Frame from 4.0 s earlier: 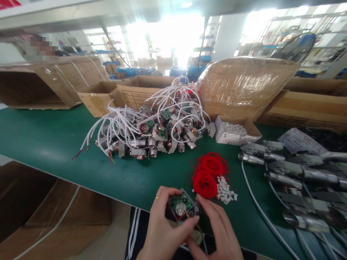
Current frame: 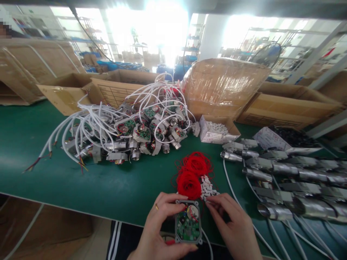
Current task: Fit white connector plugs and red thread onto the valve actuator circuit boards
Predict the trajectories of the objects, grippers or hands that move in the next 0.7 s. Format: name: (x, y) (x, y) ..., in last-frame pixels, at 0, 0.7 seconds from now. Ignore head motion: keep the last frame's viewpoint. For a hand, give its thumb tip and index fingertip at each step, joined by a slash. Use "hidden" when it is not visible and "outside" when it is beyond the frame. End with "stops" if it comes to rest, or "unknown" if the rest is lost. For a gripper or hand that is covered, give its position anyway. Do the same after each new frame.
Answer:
left hand: (197, 247)/(186, 210) (189, 243)/(183, 200)
right hand: (209, 202)/(205, 203) (216, 208)/(208, 209)

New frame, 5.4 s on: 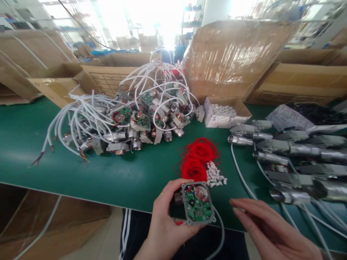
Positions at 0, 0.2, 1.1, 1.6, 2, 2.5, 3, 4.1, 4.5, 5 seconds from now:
gray valve actuator with green circuit board and white cable: (197, 204) (194, 202) (204, 206) (212, 205) (218, 208) (222, 207) (222, 207) (221, 207) (221, 207) (211, 211)
small white connector plug: (242, 210) (236, 206) (231, 204) (225, 204) (227, 204) (227, 202) (229, 203) (227, 201) (226, 200) (219, 209)
left hand: (203, 219)/(192, 185) (203, 219)/(192, 184) (210, 222)/(205, 187) (212, 214)/(208, 185) (213, 214)/(216, 187) (212, 212)/(217, 186) (213, 207)/(219, 187) (212, 206)/(221, 187) (213, 206)/(219, 185) (211, 223)/(216, 191)
right hand: (238, 213)/(230, 207) (233, 207)/(230, 200) (232, 208)/(232, 207) (227, 209)/(227, 207) (228, 204)/(230, 204) (231, 206)/(231, 204) (233, 208)/(230, 209) (231, 206)/(230, 206) (228, 206)/(227, 205) (231, 215)/(222, 215)

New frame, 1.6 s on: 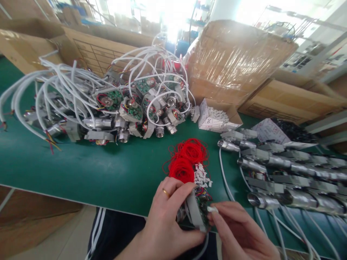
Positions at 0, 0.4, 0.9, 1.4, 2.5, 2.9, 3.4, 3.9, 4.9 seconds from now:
gray valve actuator with green circuit board and white cable: (197, 209) (203, 212) (207, 211) (208, 212) (207, 211) (206, 211) (196, 215) (177, 219) (176, 228)
small white connector plug: (211, 209) (213, 208) (212, 206) (215, 207) (212, 205) (212, 204) (205, 215) (173, 219) (171, 232)
left hand: (196, 217)/(197, 188) (196, 218)/(205, 191) (196, 214)/(205, 189) (198, 211)/(208, 191) (197, 210)/(209, 191) (198, 209)/(208, 189) (194, 226)/(205, 196) (157, 233)/(175, 193) (164, 235)/(174, 201)
right hand: (212, 214)/(214, 213) (215, 209)/(216, 209) (216, 210)/(216, 208) (218, 212)/(215, 213) (215, 210)/(215, 211) (213, 210)/(213, 210) (217, 222)/(208, 221) (174, 215)/(171, 192) (174, 228)/(170, 207)

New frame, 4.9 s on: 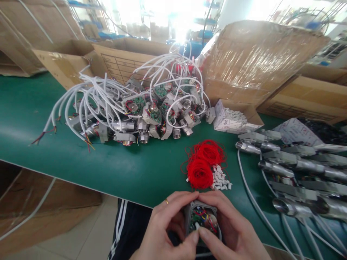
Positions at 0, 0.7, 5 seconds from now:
gray valve actuator with green circuit board and white cable: (202, 223) (201, 224) (196, 235)
small white connector plug: (197, 226) (196, 228) (193, 256)
left hand: (190, 230)/(200, 198) (193, 236)/(197, 199) outside/(190, 224)

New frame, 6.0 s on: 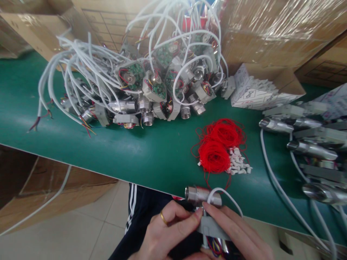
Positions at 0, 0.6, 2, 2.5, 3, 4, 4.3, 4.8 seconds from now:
gray valve actuator with green circuit board and white cable: (212, 224) (212, 222) (193, 201) (189, 201) (198, 187) (198, 193) (197, 193) (197, 196)
small white connector plug: (205, 242) (208, 230) (185, 200) (183, 199) (194, 185) (195, 191) (195, 193) (194, 197)
thin red thread loop: hidden hidden hidden hidden (234, 179) (209, 189) (201, 192) (199, 187)
left hand: outside/(205, 212) (216, 247)/(220, 202) (207, 237)/(193, 179) (203, 229)/(191, 180) (202, 210)/(201, 170) (205, 216)/(196, 170) (200, 220)/(195, 172) (200, 212)/(195, 175)
right hand: (212, 236)/(204, 207) (211, 221)/(203, 193) (241, 189)/(221, 192) (227, 189)/(214, 199) (252, 162)/(246, 170) unknown

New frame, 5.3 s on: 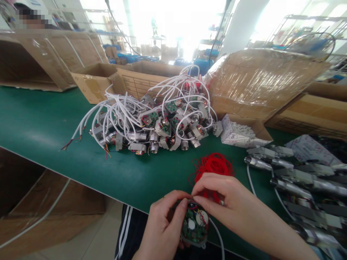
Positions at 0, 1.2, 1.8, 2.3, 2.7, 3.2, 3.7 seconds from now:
gray valve actuator with green circuit board and white cable: (194, 225) (194, 226) (194, 224) (196, 220) (196, 222) (195, 222) (196, 218)
small white connector plug: (191, 225) (191, 226) (191, 223) (192, 220) (192, 223) (193, 223) (192, 217)
thin red thread loop: (195, 218) (195, 224) (195, 224) (195, 224) (195, 226) (195, 224) (196, 219)
left hand: (187, 199)/(195, 204) (186, 201)/(194, 205) (187, 201)/(194, 203) (188, 204)/(193, 201) (185, 212)/(191, 198) (186, 240)/(190, 197) (186, 234)/(186, 196)
right hand: (195, 196)/(194, 207) (191, 201)/(193, 208) (205, 207)/(205, 208) (204, 230)/(199, 210) (199, 238)/(196, 208) (193, 242)/(194, 208) (205, 235)/(195, 205)

